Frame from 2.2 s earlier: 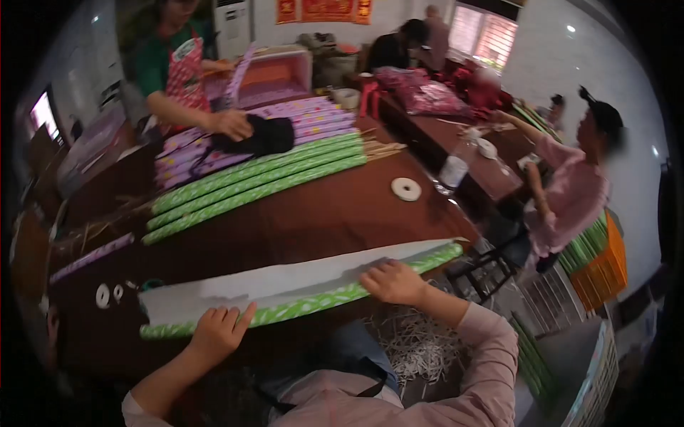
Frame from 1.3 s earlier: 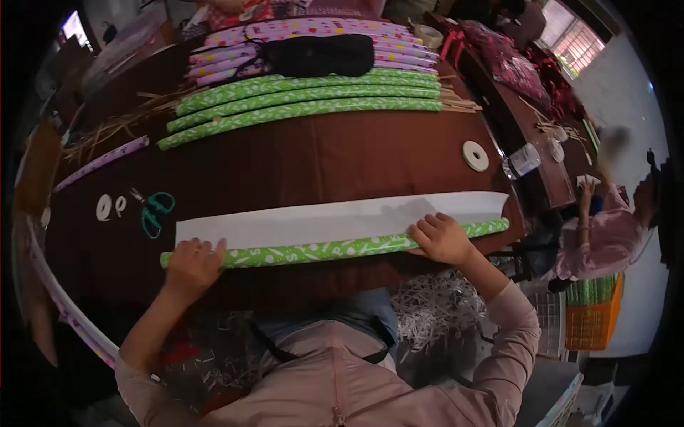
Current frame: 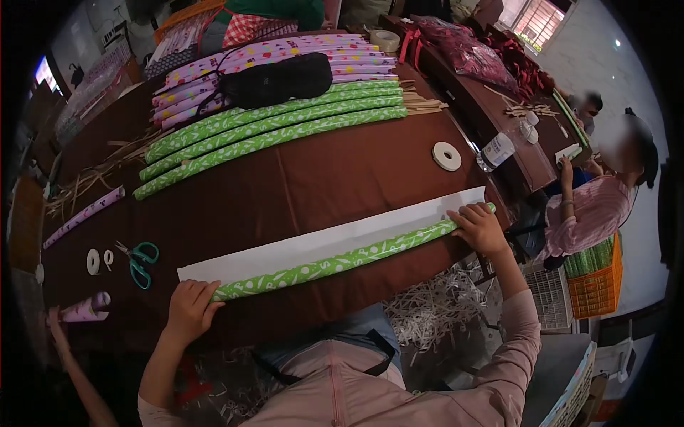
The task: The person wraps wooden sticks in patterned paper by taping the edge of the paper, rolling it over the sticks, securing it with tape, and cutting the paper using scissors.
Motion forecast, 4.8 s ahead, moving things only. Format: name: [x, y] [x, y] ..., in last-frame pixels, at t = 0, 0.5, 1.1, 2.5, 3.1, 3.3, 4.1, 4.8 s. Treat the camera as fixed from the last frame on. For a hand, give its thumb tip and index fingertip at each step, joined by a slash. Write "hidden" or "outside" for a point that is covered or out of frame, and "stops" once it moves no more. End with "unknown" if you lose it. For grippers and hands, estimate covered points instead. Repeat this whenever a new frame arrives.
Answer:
green patterned wrapping paper roll: [342, 257] [348, 253] [340, 253] [362, 236] [341, 256] [329, 261] [347, 251] [317, 252]
large white tape roll: [447, 156] [447, 156] [447, 156] [447, 156] [445, 155] [370, 164] [201, 276] [202, 283]
left hand: [219, 306]/[217, 287] [215, 302]/[210, 283] [213, 301]/[212, 282] [203, 292]/[203, 271] [214, 310]/[213, 290] [216, 312]/[213, 293] [220, 312]/[213, 297] [191, 298]/[183, 287]
right hand: [454, 235]/[449, 212] [453, 231]/[451, 208] [462, 215]/[463, 204] [452, 221]/[451, 200] [446, 168]/[446, 156] [374, 181]/[374, 173] [210, 295]/[204, 279] [222, 310]/[205, 289]

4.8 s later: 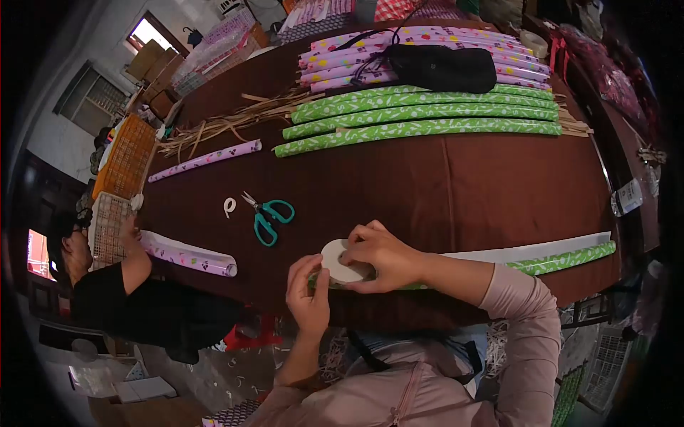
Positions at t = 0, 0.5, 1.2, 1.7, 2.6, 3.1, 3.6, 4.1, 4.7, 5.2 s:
green patterned wrapping paper roll: [470, 259] [469, 259] [384, 269] [384, 269] [384, 269] [384, 269] [384, 269] [384, 269] [386, 271] [389, 273]
large white tape roll: [344, 260] [346, 256] [355, 262] [368, 249] [404, 256] [408, 249] stops
left hand: [324, 271]/[319, 258] [330, 279]/[315, 262] [320, 274]/[315, 273] [327, 273]/[323, 270] [312, 267]/[303, 260] [312, 264]/[296, 251] [314, 261]/[298, 251] [315, 262]/[302, 253] [315, 259]/[309, 259] [341, 285]/[341, 263]
right hand: [355, 291]/[345, 266] [352, 290]/[345, 264] [351, 278]/[352, 255] [362, 252]/[359, 235] [399, 271]/[383, 266] [403, 261]/[394, 256] [402, 261]/[395, 256] stops

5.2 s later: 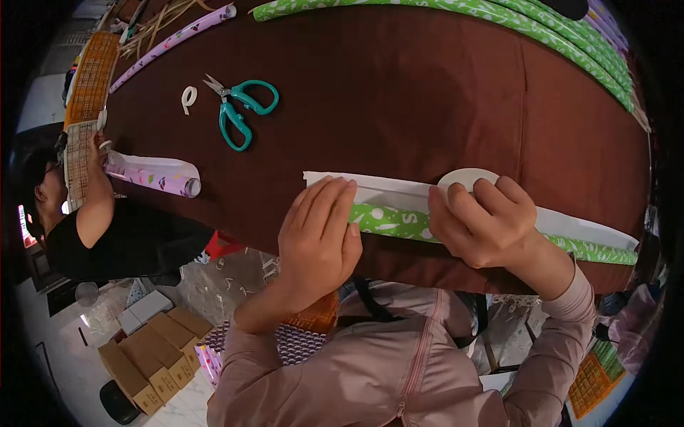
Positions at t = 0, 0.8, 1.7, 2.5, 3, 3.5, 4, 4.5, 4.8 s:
green patterned wrapping paper roll: [427, 218] [459, 226] [474, 230] [482, 229] [484, 228] [484, 229] [482, 230] [500, 233] [474, 231]
large white tape roll: [470, 189] [525, 221] [580, 231] [561, 224] [560, 222] [558, 222] [554, 217] [563, 218] [569, 219]
left hand: [349, 222]/[351, 189] [354, 227]/[351, 186] [356, 226]/[357, 189] [347, 221]/[355, 182] [346, 219]/[355, 181] [346, 219]/[355, 182] [386, 223]/[376, 180] [490, 247]/[491, 206] [520, 248]/[512, 218]
right hand: [452, 207]/[451, 200] [486, 216]/[513, 195] [553, 236]/[565, 227] [535, 215]/[552, 217] stops

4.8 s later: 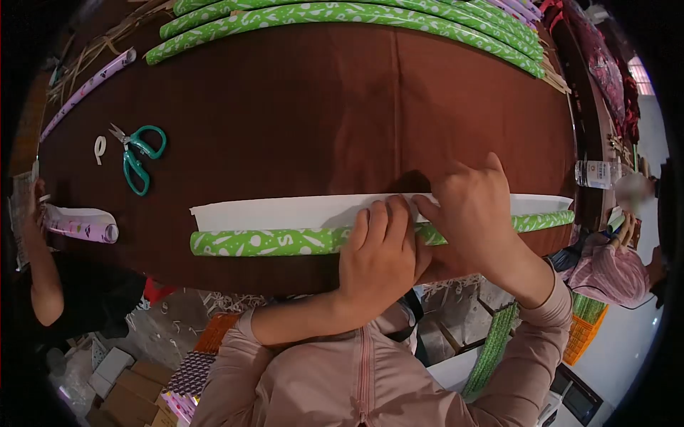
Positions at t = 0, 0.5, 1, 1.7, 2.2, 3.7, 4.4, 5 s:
green patterned wrapping paper roll: [369, 232] [387, 227] [415, 224] [419, 226] [417, 227] [420, 239] [409, 241] [420, 242]
large white tape roll: [467, 198] [478, 197] [537, 201] [530, 195] [529, 196] [517, 210] [511, 223] [542, 211]
left hand: [415, 239]/[399, 212] [410, 242]/[400, 201] [410, 239]/[401, 197] [406, 239]/[404, 195] [403, 239]/[401, 196] [419, 255]/[441, 225] [417, 259]/[425, 228] [410, 253]/[418, 225]
right hand: [422, 202]/[445, 200] [466, 218]/[478, 201] [513, 208]/[533, 194] [503, 199]/[525, 198] [502, 198]/[523, 198] [468, 210]/[495, 203] [479, 225]/[506, 194] [520, 214]/[542, 197]

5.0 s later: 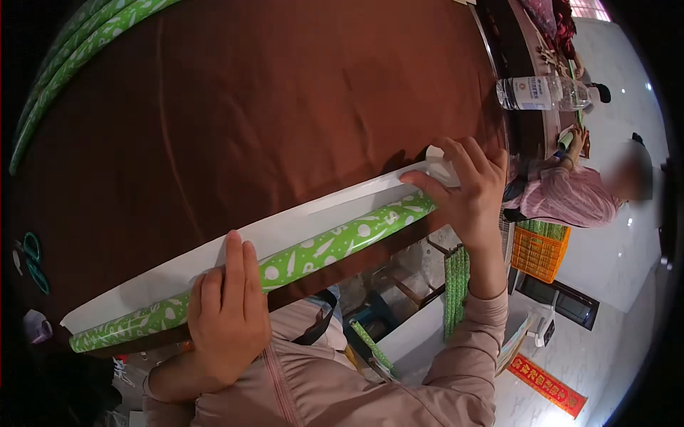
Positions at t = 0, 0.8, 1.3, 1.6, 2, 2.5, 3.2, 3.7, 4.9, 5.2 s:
green patterned wrapping paper roll: [251, 267] [245, 265] [244, 264] [243, 259] [246, 257] [260, 265] [252, 261] [250, 259] [284, 208] [296, 206]
large white tape roll: [445, 165] [445, 164] [445, 164] [448, 163] [457, 161] [493, 158] [488, 154] [488, 153] [497, 148] [500, 146]
left hand: [243, 284]/[239, 248] [248, 292]/[240, 247] [328, 259]/[299, 216] [381, 233]/[365, 190] [400, 224]/[387, 186] [399, 227]/[383, 180] [393, 230]/[385, 175] [395, 229]/[386, 176] [439, 151]/[440, 139] [447, 154]/[451, 143]
right hand: [409, 177]/[439, 144] [403, 173]/[434, 148] [402, 173]/[431, 148] [405, 172]/[434, 144] [416, 169]/[443, 137] [465, 170]/[489, 140] [461, 158]/[486, 142] [461, 158]/[484, 145] [459, 160]/[484, 148] [468, 165]/[486, 150]

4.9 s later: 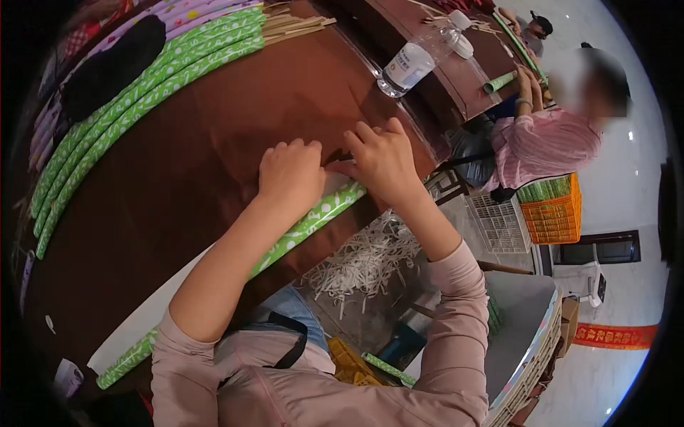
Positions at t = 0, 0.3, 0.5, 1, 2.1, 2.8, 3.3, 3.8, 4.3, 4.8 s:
green patterned wrapping paper roll: [240, 262] [247, 257] [247, 256] [242, 260] [246, 255] [243, 260] [246, 257] [185, 298] [171, 291] [164, 271]
left hand: [314, 171]/[310, 161] [323, 169]/[321, 159] [328, 169]/[328, 161] [336, 168]/[339, 150] [342, 164]/[348, 138] [338, 161]/[330, 145] [338, 157]/[332, 134] [342, 117]/[329, 94] [380, 215]/[368, 205] unknown
right hand: [338, 169]/[353, 146] [348, 169]/[356, 147] [349, 166]/[351, 142] [355, 168]/[358, 141] [351, 169]/[356, 163] [349, 171]/[359, 167] [352, 154]/[351, 143] [373, 146]/[386, 116] [270, 253]/[268, 239] [273, 235]/[271, 203]

